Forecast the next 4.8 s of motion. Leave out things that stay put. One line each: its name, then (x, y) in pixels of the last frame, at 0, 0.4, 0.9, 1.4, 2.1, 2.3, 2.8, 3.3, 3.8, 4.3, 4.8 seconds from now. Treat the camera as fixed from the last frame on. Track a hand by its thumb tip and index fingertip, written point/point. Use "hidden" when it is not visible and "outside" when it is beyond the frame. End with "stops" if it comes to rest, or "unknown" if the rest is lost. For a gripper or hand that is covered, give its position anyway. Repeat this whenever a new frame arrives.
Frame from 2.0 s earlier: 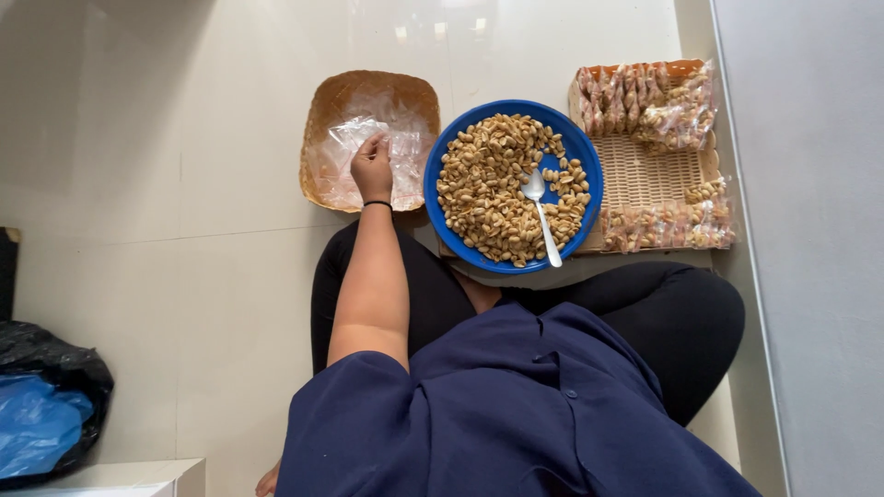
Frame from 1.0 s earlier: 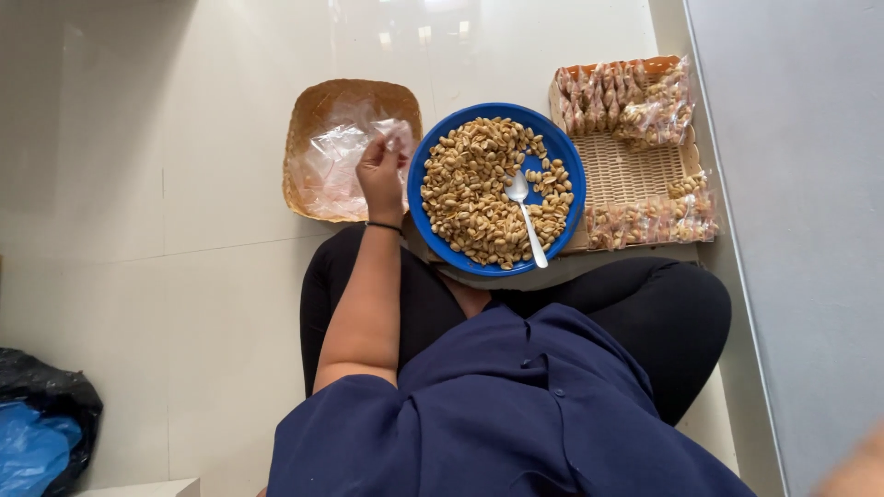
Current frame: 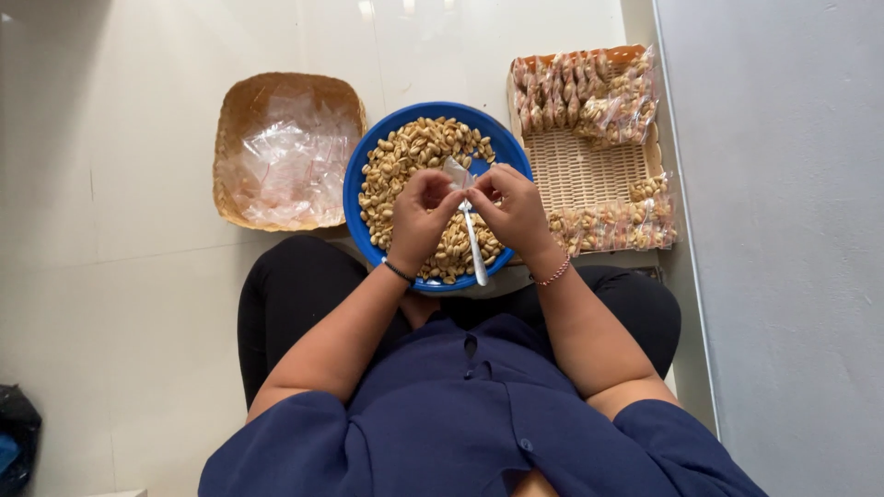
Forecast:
metal spoon: (471, 232) (471, 232) (471, 232) (471, 232) (500, 196) (502, 183) (525, 192) (537, 169) (504, 168) (530, 157) (508, 194)
small clear plastic bag: (460, 179) (464, 188) (460, 186) (454, 192) (417, 183) (421, 187) (434, 189) (459, 189) (469, 186) (455, 190) (458, 193)
left hand: (465, 192)/(451, 183) (458, 189)/(459, 192) (464, 209)/(467, 169) (456, 201)/(452, 186) (434, 180)/(424, 189) (445, 186)/(428, 189) (455, 186)/(438, 188) (462, 190)/(453, 193) (479, 193)/(463, 189) (476, 190)/(465, 186) (481, 195)/(465, 192)
right hand: (467, 191)/(474, 196) (471, 191)/(474, 195) (472, 195)/(460, 196) (465, 207)/(456, 199) (534, 202)/(529, 190) (559, 172)/(540, 176) (595, 174)/(575, 179) (615, 130)/(592, 144) (557, 126)/(548, 138) (590, 125)/(577, 134) (557, 169)/(543, 176)

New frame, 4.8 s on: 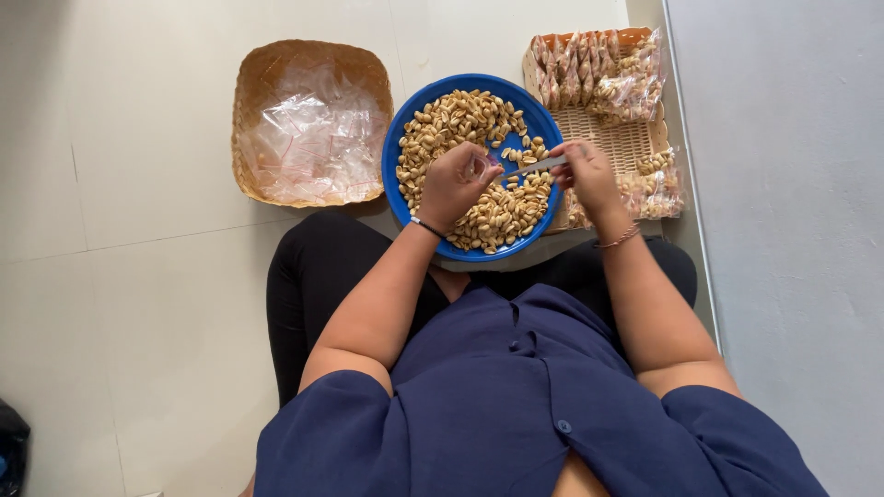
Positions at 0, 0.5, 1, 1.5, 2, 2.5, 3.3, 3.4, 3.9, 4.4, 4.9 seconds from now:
metal spoon: (526, 168) (568, 144) (566, 133) (546, 146) (546, 157) (553, 152) (526, 180) (513, 187) (525, 215) stops
small clear plastic bag: (479, 167) (473, 160) (488, 159) (484, 163) (481, 166) (482, 166) (463, 164) (458, 169) (480, 186) stops
left hand: (504, 169)/(487, 166) (488, 163)/(469, 159) (493, 169)/(477, 166) (500, 176)/(476, 167) (497, 176)/(483, 161) (498, 172)/(486, 165) (462, 163)/(480, 129) (433, 161)/(478, 123) (460, 182)/(495, 133) (495, 196)/(494, 173) (486, 191)/(483, 171)
right hand: (572, 142)/(556, 150) (638, 118)/(616, 125) (621, 98)/(603, 114) (584, 128)/(568, 136) (587, 142)/(567, 149) (599, 145)/(576, 149) (551, 209)/(549, 193) (536, 228)/(532, 207) (478, 198)/(478, 185) (487, 190)/(492, 181) (487, 191)/(493, 188)

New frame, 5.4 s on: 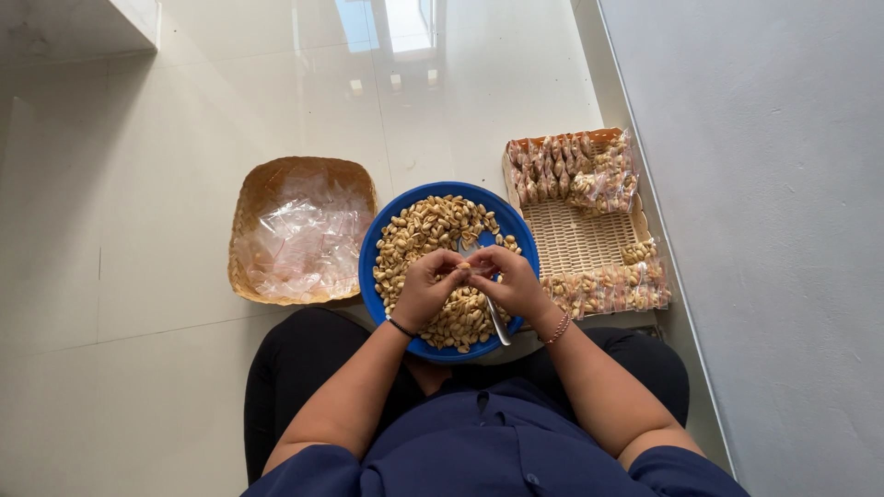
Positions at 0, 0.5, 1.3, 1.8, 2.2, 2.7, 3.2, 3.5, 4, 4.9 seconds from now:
left hand: (471, 273)/(468, 267) (468, 281)/(471, 272) (469, 277)/(469, 273) (466, 278)/(467, 275) (468, 278)/(466, 275) (472, 279)/(466, 260) (469, 276)/(466, 273) (470, 282)/(466, 267) (478, 288)/(475, 279) (463, 265)/(481, 248)
right hand: (466, 279)/(469, 262) (472, 278)/(475, 270) (471, 279)/(474, 273) (473, 274)/(471, 274) (484, 260)/(477, 264) (469, 282)/(468, 265) (463, 289)/(462, 277) (461, 294)/(474, 294) (460, 301)/(473, 298) (455, 290)/(464, 269)

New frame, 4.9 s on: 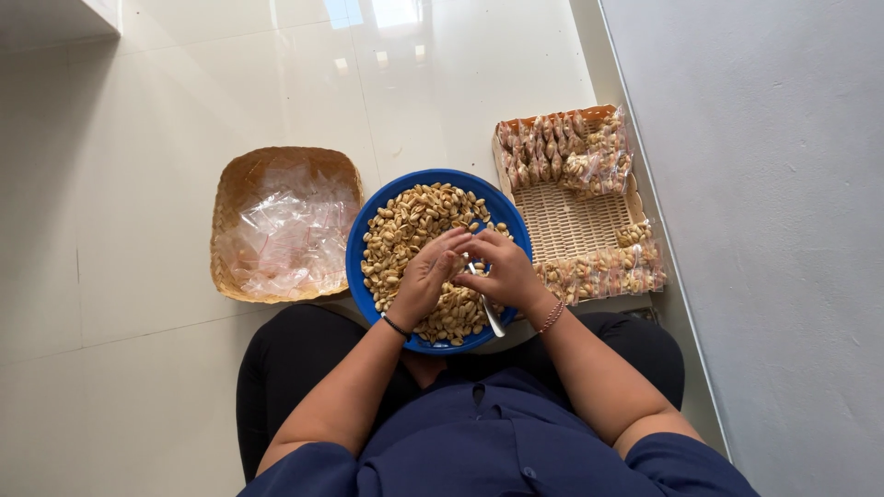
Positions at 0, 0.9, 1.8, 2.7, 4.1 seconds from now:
small clear plastic bag: (461, 258) (452, 255) (494, 232) (627, 235) (626, 222)
left hand: (455, 252)/(473, 234) (467, 268)/(461, 236) (450, 254)/(440, 228) (384, 229)/(380, 223) (334, 223)/(304, 195)
right hand: (448, 277)/(456, 256) (462, 268)/(464, 235) (490, 228)/(494, 223) (629, 233)/(635, 232) (622, 215)/(622, 205)

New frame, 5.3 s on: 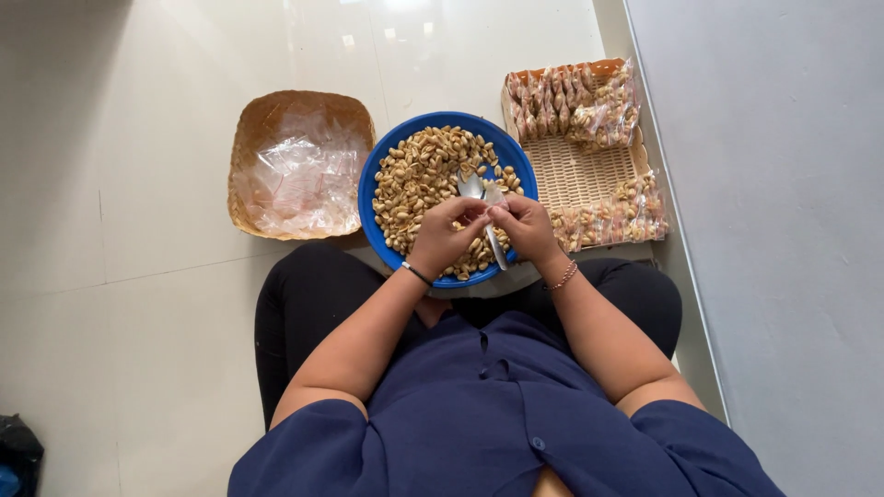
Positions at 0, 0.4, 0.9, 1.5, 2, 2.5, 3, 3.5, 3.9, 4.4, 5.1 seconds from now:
metal spoon: (488, 225) (488, 225) (488, 225) (488, 225) (488, 225) (488, 225) (488, 225) (488, 225) (478, 212) (494, 206) (518, 176)
small clear plastic bag: (490, 197) (478, 216) (472, 205) (470, 198) (471, 189) (475, 196) (469, 216) (453, 207) (429, 191) stops
left hand: (492, 224)/(488, 209) (476, 229)/(479, 225) (473, 219)/(461, 228) (471, 216)/(467, 221) (472, 221)/(478, 198) (482, 227)/(479, 196) (475, 228)/(472, 210) (465, 207)/(455, 198) (451, 189)/(432, 190) (445, 185)/(428, 185) (448, 191)/(433, 194)
right hand: (491, 208)/(494, 220) (477, 218)/(490, 239) (474, 219)/(487, 218) (477, 215)/(468, 211) (489, 208)/(478, 199) (482, 213)/(477, 211) (477, 225)/(465, 222) (486, 226)/(489, 216) (497, 245)/(504, 229) (538, 224)/(528, 221) (566, 188)/(556, 181)

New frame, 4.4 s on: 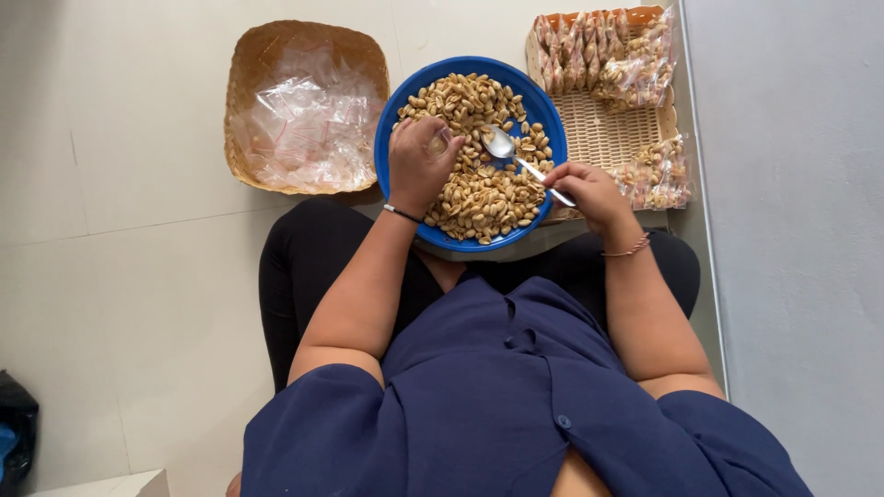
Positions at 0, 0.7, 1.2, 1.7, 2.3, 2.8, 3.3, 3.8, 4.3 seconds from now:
metal spoon: (528, 166) (565, 133) (528, 169) (577, 155) (568, 146) (558, 146) (610, 144) (565, 168) (591, 154)
small clear plastic bag: (443, 139) (447, 143) (451, 144) (470, 145) (485, 159) stops
left hand: (465, 137)/(446, 136) (467, 144)/(451, 147) (469, 143)/(456, 148) (482, 158)/(468, 152) (479, 164)/(484, 158) (491, 163)/(483, 156) (506, 157)/(488, 161) (506, 163)/(493, 162) (497, 166)/(484, 165)
right hand: (559, 185)/(548, 181) (596, 147)/(584, 138) (566, 158)/(546, 160) (633, 140)/(615, 144) (577, 127)/(568, 137) (575, 132)/(564, 140) (636, 123)/(620, 140) (598, 152)/(581, 159) (642, 135)/(625, 143)

